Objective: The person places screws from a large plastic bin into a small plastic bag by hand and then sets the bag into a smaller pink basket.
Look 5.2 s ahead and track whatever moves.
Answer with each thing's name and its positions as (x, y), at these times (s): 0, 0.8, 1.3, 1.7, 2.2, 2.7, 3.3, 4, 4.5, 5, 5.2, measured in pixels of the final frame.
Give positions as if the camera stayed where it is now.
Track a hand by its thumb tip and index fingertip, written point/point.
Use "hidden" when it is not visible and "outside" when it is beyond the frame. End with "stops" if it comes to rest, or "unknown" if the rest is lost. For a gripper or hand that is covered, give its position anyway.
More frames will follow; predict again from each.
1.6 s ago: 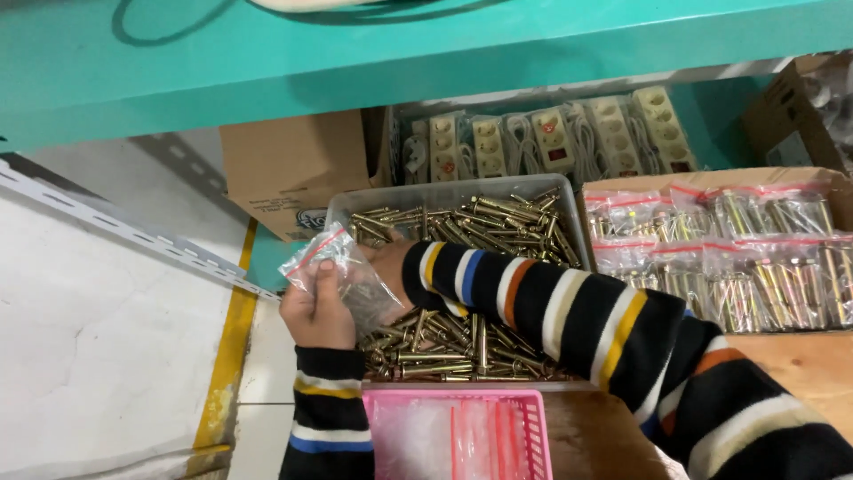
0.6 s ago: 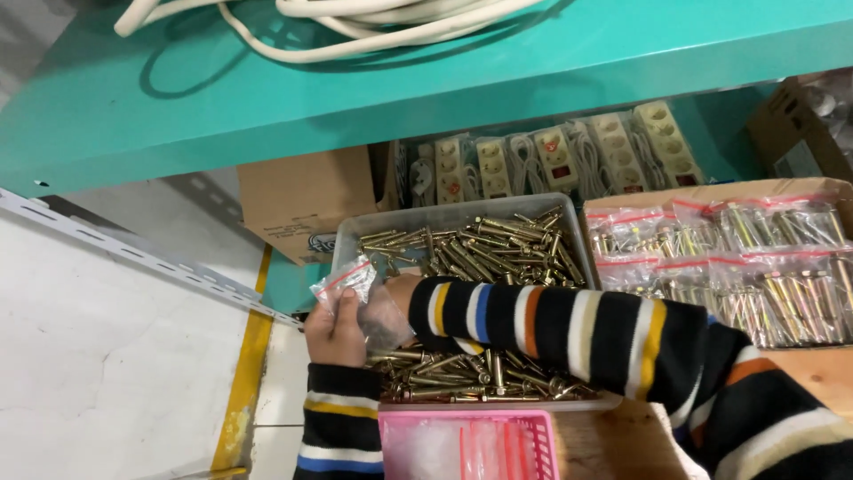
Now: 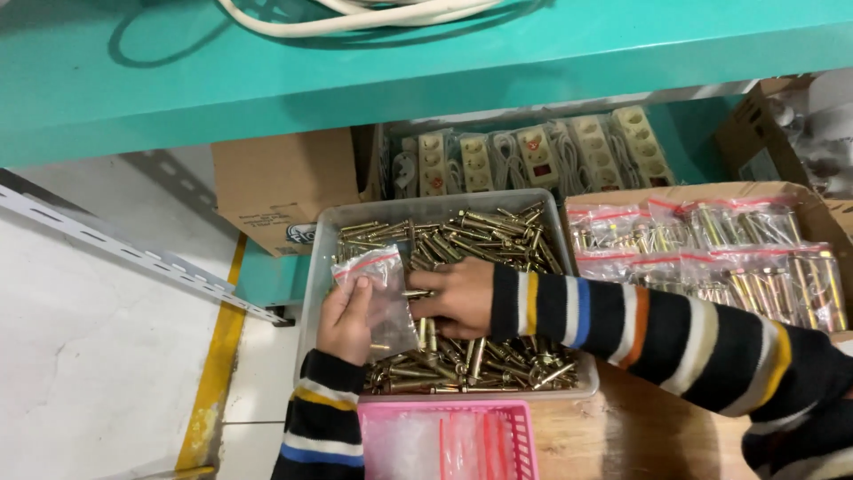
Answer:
small clear zip bag with red strip: (378, 301) (393, 300) (376, 280) (379, 282) (384, 279) (384, 289) (396, 289) (432, 302) stops
brass-colored anchor screw: hidden hidden hidden hidden hidden hidden (448, 267) (467, 263) (464, 264) (461, 263) (466, 257)
left hand: (360, 277)/(381, 287) (388, 270)/(396, 273) (357, 269)/(384, 264) (356, 270)/(381, 271) (372, 275)/(380, 255) (370, 281)/(379, 262) (388, 279)/(398, 262) (425, 288)/(435, 282) (425, 282)/(439, 277) (426, 280)/(438, 281) (434, 282)/(439, 282)
right hand: (444, 327)/(413, 317) (440, 337)/(429, 274) (453, 340)/(454, 253) (474, 292)/(449, 262) (459, 296)/(449, 293) (468, 293)/(453, 283) (450, 262)/(444, 254) (458, 264)/(436, 258) (461, 255)/(434, 262) (454, 260)/(436, 263) (461, 250)/(451, 238)

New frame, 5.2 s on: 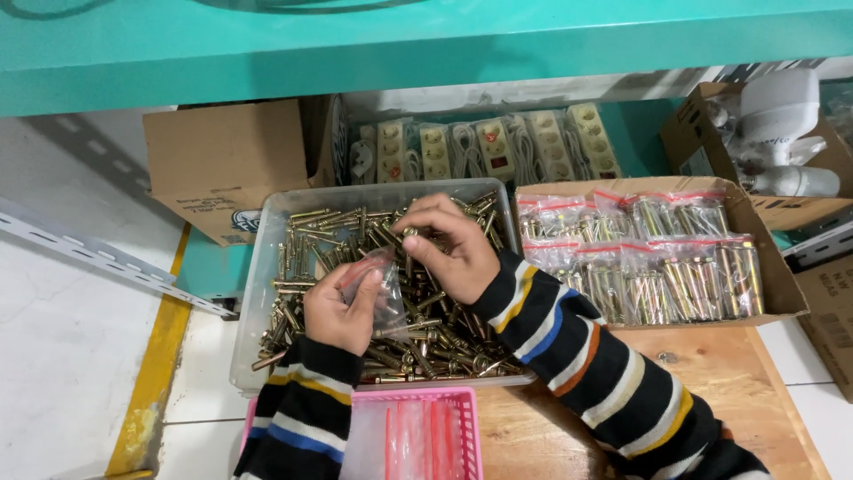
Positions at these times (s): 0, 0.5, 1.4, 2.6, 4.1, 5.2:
small clear zip bag with red strip: (376, 292) (380, 299) (380, 304) (340, 276) (334, 273) (333, 273)
brass-colored anchor screw: (408, 244) (408, 236) (385, 287) hidden hidden hidden
left hand: (379, 271)/(385, 271) (394, 280)/(382, 272) (377, 275)/(391, 272) (346, 269)/(348, 263) stops
right hand: (403, 236)/(393, 224) (423, 214)/(433, 204) (384, 266)/(387, 268) (410, 280)/(391, 268) (402, 290)/(387, 289) (393, 272)/(375, 242)

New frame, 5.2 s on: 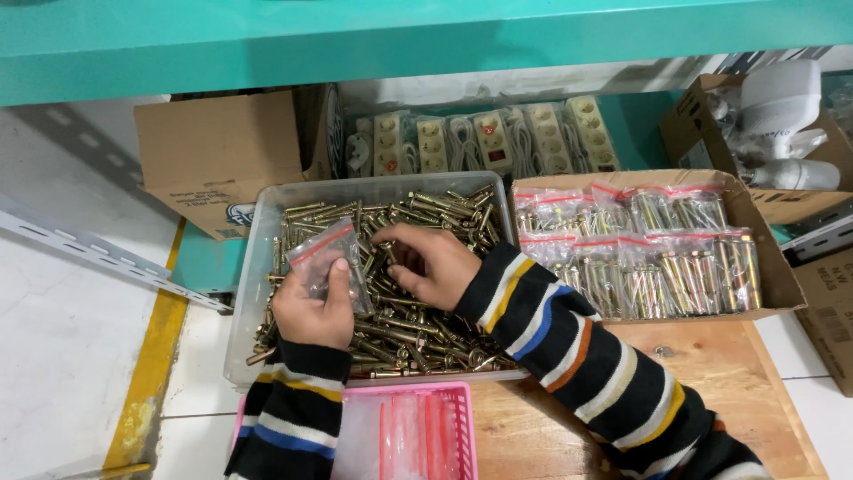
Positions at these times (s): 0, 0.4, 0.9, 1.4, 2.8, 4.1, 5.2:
small clear zip bag with red strip: (331, 267) (335, 270) (334, 269) (336, 270) (338, 267) (367, 287) (362, 283)
brass-colored anchor screw: (389, 253) (390, 267) (390, 273) (389, 278) (394, 267) (385, 259) hidden
left hand: (337, 261)/(339, 255) (344, 264)/(346, 257) (340, 264)/(340, 256) (343, 264)/(341, 257) (334, 259)/(345, 255) (376, 267)/(381, 288) (380, 268)/(383, 271)
right hand: (391, 266)/(372, 235) (389, 276)/(377, 259) (389, 281)/(385, 268) (386, 290)/(376, 274) (386, 259)/(385, 242) (379, 262)/(384, 240) (377, 266)/(375, 264)

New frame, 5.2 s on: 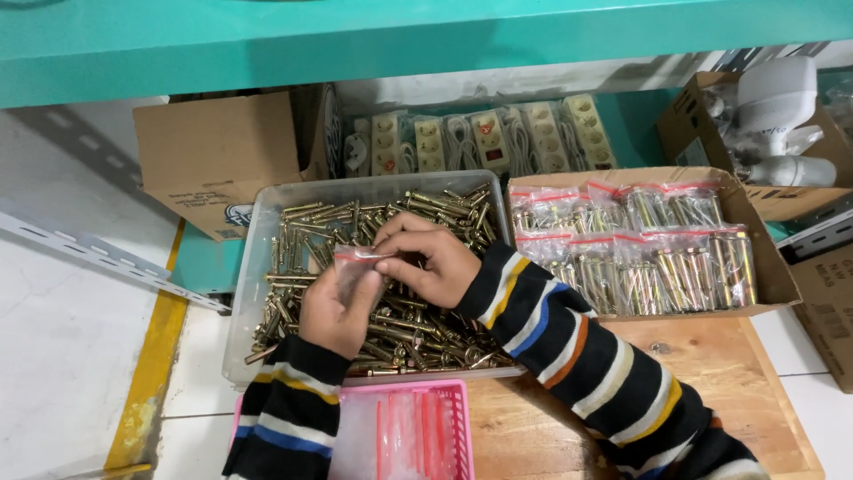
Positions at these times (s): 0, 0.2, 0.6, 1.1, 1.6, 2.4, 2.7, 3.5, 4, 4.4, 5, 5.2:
small clear zip bag with red strip: (360, 280) (359, 279) (354, 265) (330, 247) (341, 254) (347, 245) (355, 215) (356, 233) (349, 187) (320, 236) (271, 235) (269, 233)
left hand: (377, 266)/(381, 268) (401, 282)/(393, 276) (390, 286)/(368, 263) (358, 268)/(338, 252) (357, 269)/(346, 255) (370, 258)/(354, 246) (378, 232)/(356, 218) (371, 247)/(355, 236) (361, 207)/(348, 196) (342, 257)/(331, 245) (306, 246)/(286, 237) (305, 244)/(284, 235)
right hand: (374, 263)/(372, 262) (373, 263)/(377, 257) (399, 222)/(396, 202) (405, 287)/(382, 286) (392, 288)/(386, 281) (388, 310)/(385, 287) (387, 320)/(381, 289) (394, 299)/(383, 282) (393, 304)/(388, 288) (377, 289)/(371, 281) (319, 304)/(325, 274) (322, 306)/(324, 276)

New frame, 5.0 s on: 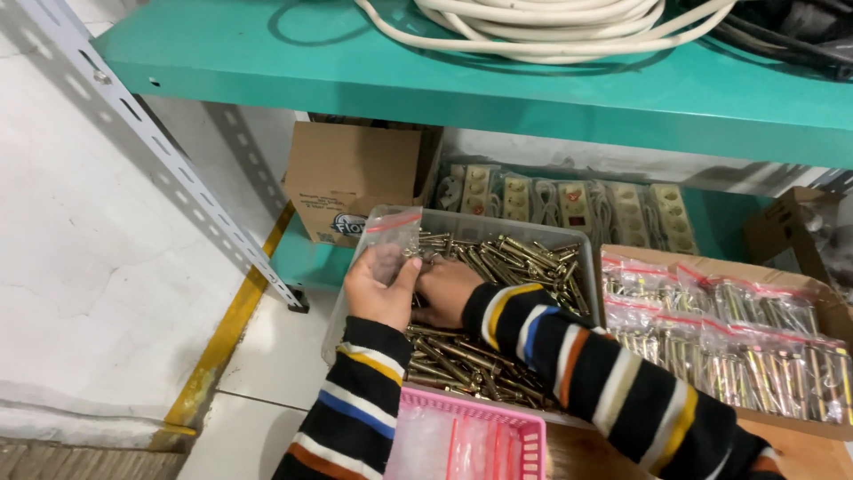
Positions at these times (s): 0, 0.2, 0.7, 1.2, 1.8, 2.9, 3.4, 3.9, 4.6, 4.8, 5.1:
small clear zip bag with red strip: (392, 245) (391, 243) (374, 244) (368, 243) (364, 246) (384, 252) (386, 253) (386, 254) (414, 260) (432, 271) (448, 281)
brass-colored anchor screw: hidden hidden hidden hidden hidden hidden hidden (427, 302) (458, 281) (483, 271) (479, 288)
left hand: (418, 261)/(402, 250) (418, 260)/(402, 248) (404, 261)/(387, 251) (393, 261)/(381, 248) (390, 260)/(381, 247) (399, 258)/(402, 252) (394, 258)/(398, 253) (391, 257)/(396, 253) (419, 262)/(419, 257) (444, 275)/(446, 271) (447, 279)/(453, 274)
right hand: (408, 317)/(416, 291) (409, 319)/(414, 293) (413, 303)/(420, 299) (412, 300)/(403, 277) (410, 311)/(410, 297) (423, 311)/(401, 288) (423, 312)/(423, 306) (429, 298)/(425, 303) (448, 274)/(440, 268) (479, 267)/(467, 266) (471, 283)/(464, 288)

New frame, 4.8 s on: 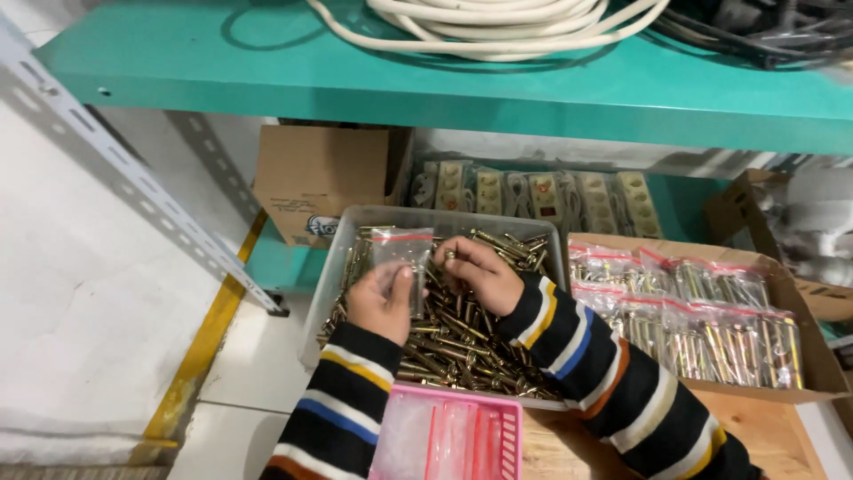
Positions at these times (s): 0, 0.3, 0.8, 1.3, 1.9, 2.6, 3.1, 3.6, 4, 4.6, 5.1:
small clear zip bag with red strip: (401, 268) (419, 276) (418, 276) (415, 276) (419, 285) (433, 291) (433, 288) (435, 286) (412, 273) (404, 270) (404, 271)
brass-colored anchor screw: (450, 265) (447, 282) (439, 293) (438, 291) (453, 266) (444, 267) hidden hidden hidden hidden hidden
left hand: (413, 271)/(415, 267) (418, 275)/(423, 269) (423, 281)/(425, 267) (419, 283)/(420, 269) (422, 278)/(421, 273) (436, 283)/(439, 285) (428, 286)/(435, 293) (456, 296)/(449, 280) (416, 282)/(416, 274) (408, 276)/(407, 268) (408, 276)/(406, 269)
right hand: (446, 262)/(435, 261) (440, 278)/(433, 282) (431, 288)/(428, 288) (437, 281)/(431, 274) (458, 254)/(459, 238) (453, 254)/(459, 240) (441, 271)/(441, 268) (452, 265)/(451, 263) (457, 253)/(457, 247) (450, 331)/(451, 318) (447, 315)/(440, 299)

